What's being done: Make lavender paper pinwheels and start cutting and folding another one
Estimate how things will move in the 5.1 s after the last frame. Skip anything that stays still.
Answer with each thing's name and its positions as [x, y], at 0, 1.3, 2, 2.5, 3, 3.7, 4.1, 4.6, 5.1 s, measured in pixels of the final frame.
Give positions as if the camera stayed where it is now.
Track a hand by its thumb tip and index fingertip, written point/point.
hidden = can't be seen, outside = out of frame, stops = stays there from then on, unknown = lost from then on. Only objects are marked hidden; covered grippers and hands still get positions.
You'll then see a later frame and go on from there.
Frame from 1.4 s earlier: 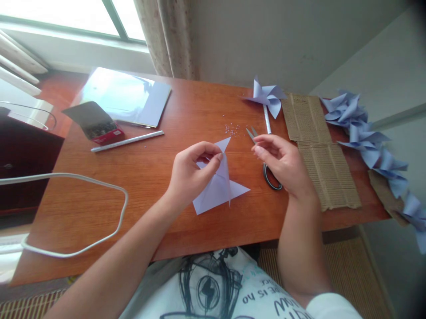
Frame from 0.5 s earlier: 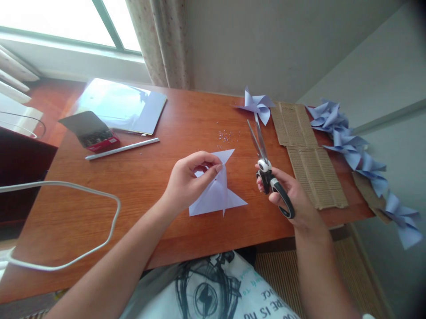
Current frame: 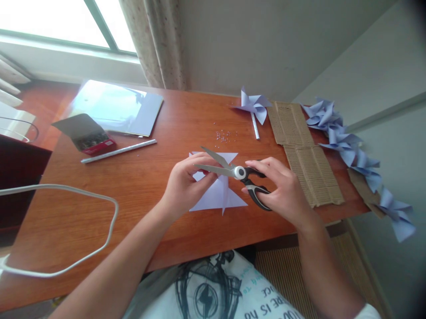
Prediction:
black and white scissors: [242, 174] [244, 175] [243, 176] [250, 158] [250, 145] [269, 164] [271, 168] stops
lavender paper square with diagonal cuts: [216, 186] [217, 185] [216, 186] [212, 183] [204, 186] [202, 188] [204, 191] [206, 194] [209, 193]
left hand: [221, 172]/[226, 172] [222, 173]/[225, 173] [221, 173]/[225, 173] [221, 167]/[217, 168] [215, 163]/[212, 165] [216, 164]/[216, 160] [216, 165]/[216, 163] [218, 164]/[214, 164] [213, 166]/[215, 162]
right hand: [248, 185]/[244, 164] [252, 188]/[247, 164] [249, 187]/[245, 165] [246, 174]/[244, 162] [256, 150]/[242, 158] [274, 179]/[274, 167] [277, 182]/[277, 174] [224, 173]/[222, 164] [221, 166]/[222, 166]

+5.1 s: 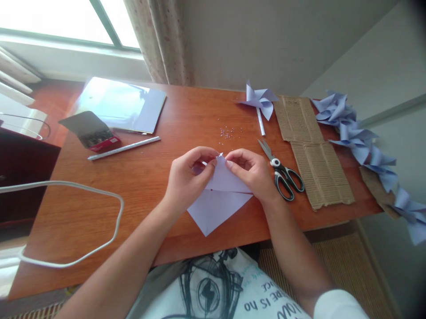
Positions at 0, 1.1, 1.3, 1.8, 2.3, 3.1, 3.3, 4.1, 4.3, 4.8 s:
lavender paper square with diagonal cuts: [213, 191] [208, 192] [207, 190] [215, 175] [223, 168] [211, 189] [211, 190] [203, 191] [204, 193] [205, 190]
left hand: [216, 163]/[219, 159] [225, 163]/[221, 169] [225, 164]/[222, 168] [200, 149]/[197, 143] [204, 147]/[197, 137] [213, 162]/[209, 166] [215, 163]/[213, 161] [215, 161]/[216, 162] [216, 162]/[218, 163] [216, 154]/[217, 160]
right hand: [225, 163]/[226, 163] [223, 167]/[224, 170] [225, 167]/[226, 169] [242, 154]/[244, 155] [253, 150]/[253, 152] [228, 155]/[227, 154] [214, 158]/[214, 158] [216, 155]/[216, 154] [217, 155]/[214, 158] [215, 158]/[211, 160]

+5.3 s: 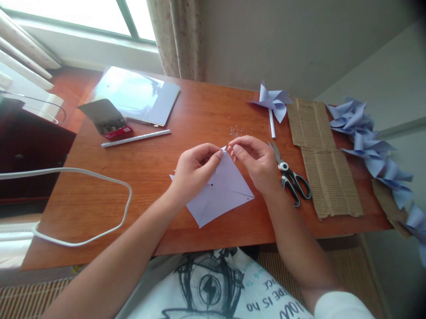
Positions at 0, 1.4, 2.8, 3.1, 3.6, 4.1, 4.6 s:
left hand: [227, 154]/[226, 160] [229, 157]/[227, 163] [224, 158]/[224, 160] [224, 158]/[225, 159] [223, 157]/[223, 158] [221, 158]/[223, 158] [219, 158]/[223, 159]
right hand: [233, 148]/[229, 148] [226, 155]/[226, 156] [227, 157]/[227, 159] [230, 157]/[228, 159] stops

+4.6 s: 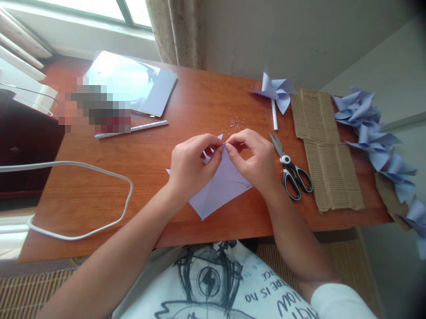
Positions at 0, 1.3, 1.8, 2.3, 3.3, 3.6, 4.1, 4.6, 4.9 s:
lavender paper square with diagonal cuts: [213, 179] [215, 176] [215, 175] [212, 176] [215, 177] [216, 176] [216, 175] [219, 174] [217, 170]
right hand: [229, 145]/[227, 150] [231, 143]/[227, 149] [227, 147]/[218, 145] [228, 146]/[217, 145] [227, 146]/[230, 147] [227, 146]/[230, 148] [264, 142]/[260, 138] [288, 182]/[294, 168] [292, 185]/[291, 166]

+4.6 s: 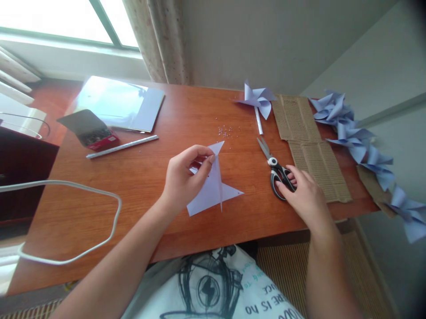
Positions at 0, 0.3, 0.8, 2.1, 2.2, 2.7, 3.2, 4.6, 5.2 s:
black and white scissors: [274, 165] [273, 165] [237, 169] [241, 169] [241, 169] [257, 157] [271, 162] stops
lavender paper square with diagonal cuts: [209, 183] [207, 178] [210, 178] [211, 175] [211, 175] [207, 174] [207, 176] [202, 194] [199, 195]
left hand: [215, 159]/[214, 160] [214, 159]/[215, 160] [216, 161]/[220, 161] [218, 164]/[222, 165] [219, 164]/[223, 164] [214, 160]/[215, 164] [214, 161]/[215, 165] [214, 165]/[219, 164] [220, 165]/[219, 168]
right hand: [279, 183]/[283, 169] [278, 186]/[277, 168] [235, 189]/[239, 162] [247, 181]/[243, 161] [245, 182]/[243, 161] [254, 172]/[258, 157] [274, 177]/[278, 164] [222, 167]/[218, 167] [221, 169]/[218, 170]

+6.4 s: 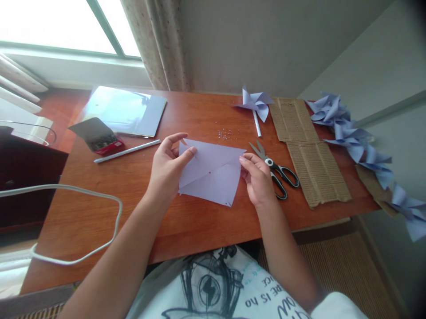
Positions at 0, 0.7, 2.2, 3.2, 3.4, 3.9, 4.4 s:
lavender paper square with diagonal cuts: [210, 172] [206, 176] [201, 179] stops
left hand: [197, 150]/[189, 137] [204, 157]/[203, 145] [209, 157]/[209, 158] [207, 150]/[209, 158] [209, 152]/[208, 156] stops
right hand: [240, 159]/[241, 160] [220, 141]/[217, 141] [211, 151]/[211, 149] [211, 154]/[204, 158] [212, 154]/[205, 156] [209, 154]/[211, 153] [209, 154]/[211, 155]

